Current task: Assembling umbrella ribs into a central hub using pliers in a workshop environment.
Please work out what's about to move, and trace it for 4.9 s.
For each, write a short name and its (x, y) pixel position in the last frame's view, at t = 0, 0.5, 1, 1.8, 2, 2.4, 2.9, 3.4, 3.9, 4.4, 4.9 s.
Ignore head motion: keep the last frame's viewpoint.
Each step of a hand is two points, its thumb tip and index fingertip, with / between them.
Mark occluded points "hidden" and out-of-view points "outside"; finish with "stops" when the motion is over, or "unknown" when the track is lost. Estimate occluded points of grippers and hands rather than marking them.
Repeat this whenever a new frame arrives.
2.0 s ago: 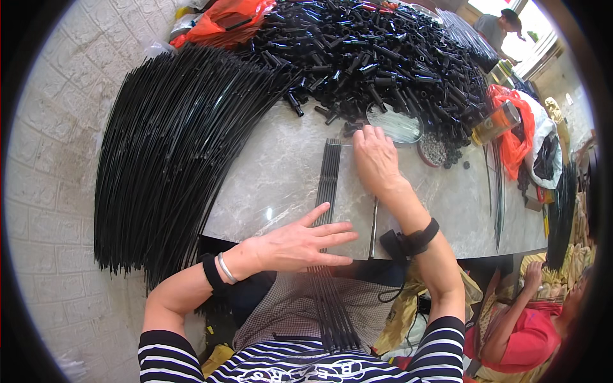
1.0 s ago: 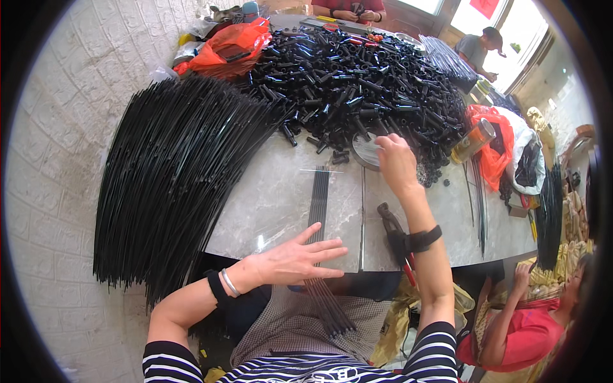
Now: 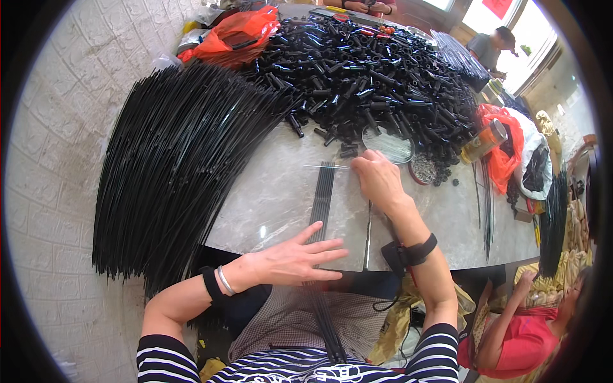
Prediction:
thin metal pin: (345, 163) (342, 163) (338, 163) (338, 162) (338, 163) (336, 163) (334, 162) (322, 161) (321, 159) (327, 163) (327, 163)
left hand: (311, 275)/(340, 275) (311, 273)/(341, 276) (310, 272)/(340, 276) (310, 275)/(338, 275) (311, 273)/(338, 276) (310, 275)/(338, 276) (309, 275)/(339, 276) (310, 276)/(336, 275) (308, 271)/(340, 275) (316, 271)/(349, 257) (320, 269)/(350, 251)
right hand: (360, 169)/(356, 166) (361, 168)/(357, 167) (353, 166)/(352, 165) (354, 167)/(352, 165) (356, 167)/(352, 166) (353, 166)/(351, 165) (350, 166)/(349, 164) (344, 162)/(337, 157) (349, 171)/(340, 158) (326, 303)/(312, 272) (321, 294)/(321, 281)

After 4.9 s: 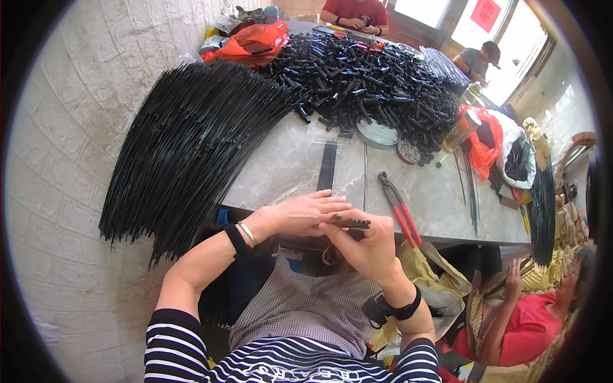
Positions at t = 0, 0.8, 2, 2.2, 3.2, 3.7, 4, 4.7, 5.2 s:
bundle of black ribs: (327, 206) (328, 204) (327, 202) (327, 200) (324, 202) (328, 197) (331, 189) stops
thin metal pin: hidden hidden hidden hidden hidden hidden (376, 207) (363, 213) (363, 212)
left hand: (324, 234)/(350, 215) (325, 234)/(351, 216) (328, 239)/(351, 220) (332, 239)/(352, 221) (344, 243)/(361, 232) (343, 232)/(355, 228) (342, 220)/(354, 214) (345, 222)/(359, 209) (347, 221)/(360, 210)
right hand: (330, 227)/(330, 214) (338, 221)/(332, 209) (340, 228)/(336, 216) (340, 226)/(337, 213) (374, 136)/(375, 135) (388, 144)/(386, 141) (394, 211)/(392, 201) (390, 231)/(380, 211) (392, 231)/(382, 212)

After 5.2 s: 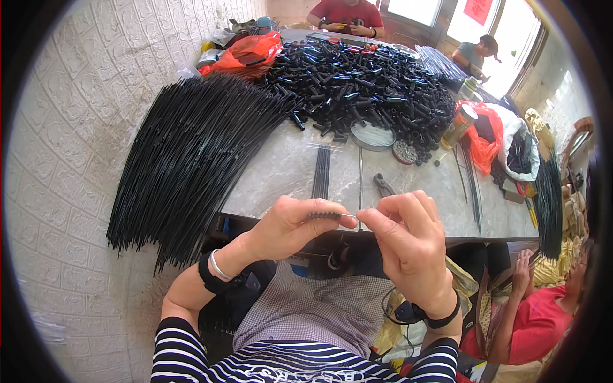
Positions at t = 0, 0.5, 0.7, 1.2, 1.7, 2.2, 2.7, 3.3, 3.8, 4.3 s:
bundle of black ribs: (320, 195) (322, 196) (323, 197) (324, 197) (321, 200) (320, 199) (321, 199) (322, 192) (325, 215) (326, 201)
thin metal pin: (349, 215) (352, 217) (350, 218) (350, 221) (346, 225) (341, 220) (339, 222) (313, 230) (315, 262) (334, 226)
left hand: (336, 225)/(348, 213) (336, 226)/(350, 215) (336, 226)/(350, 213) (337, 228)/(351, 218) (339, 234)/(357, 217) (337, 236)/(356, 210) (339, 239)/(361, 214) (340, 242)/(351, 221) (325, 240)/(346, 229) (329, 244)/(331, 236)
right hand: (379, 233)/(366, 215) (382, 234)/(368, 214) (381, 236)/(366, 215) (383, 239)/(369, 219) (373, 235)/(362, 217) (365, 225)/(358, 212) (379, 233)/(348, 209) (336, 244)/(318, 220) (323, 265)/(329, 212) (371, 228)/(368, 221)

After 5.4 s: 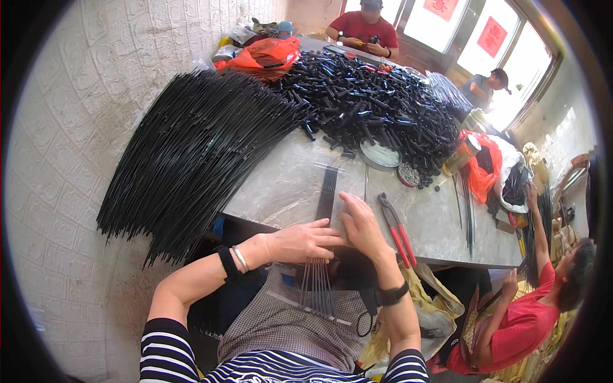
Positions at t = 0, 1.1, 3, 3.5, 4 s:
bundle of black ribs: (320, 239) (388, 308) (339, 241) (335, 238) (362, 246)
thin metal pin: (330, 169) (325, 253) (363, 232) (358, 238) (368, 245)
thin metal pin: (331, 167) (324, 250) (364, 228) (358, 234) (369, 240)
left hand: (320, 260)/(331, 256) (327, 247)/(359, 253) (346, 242)/(335, 207) (343, 247)/(349, 246) (352, 261)/(359, 266)
right hand: (345, 221)/(344, 196) (352, 302)/(352, 272) (314, 285)/(308, 285) (315, 293)/(310, 291) (392, 217)/(386, 190)

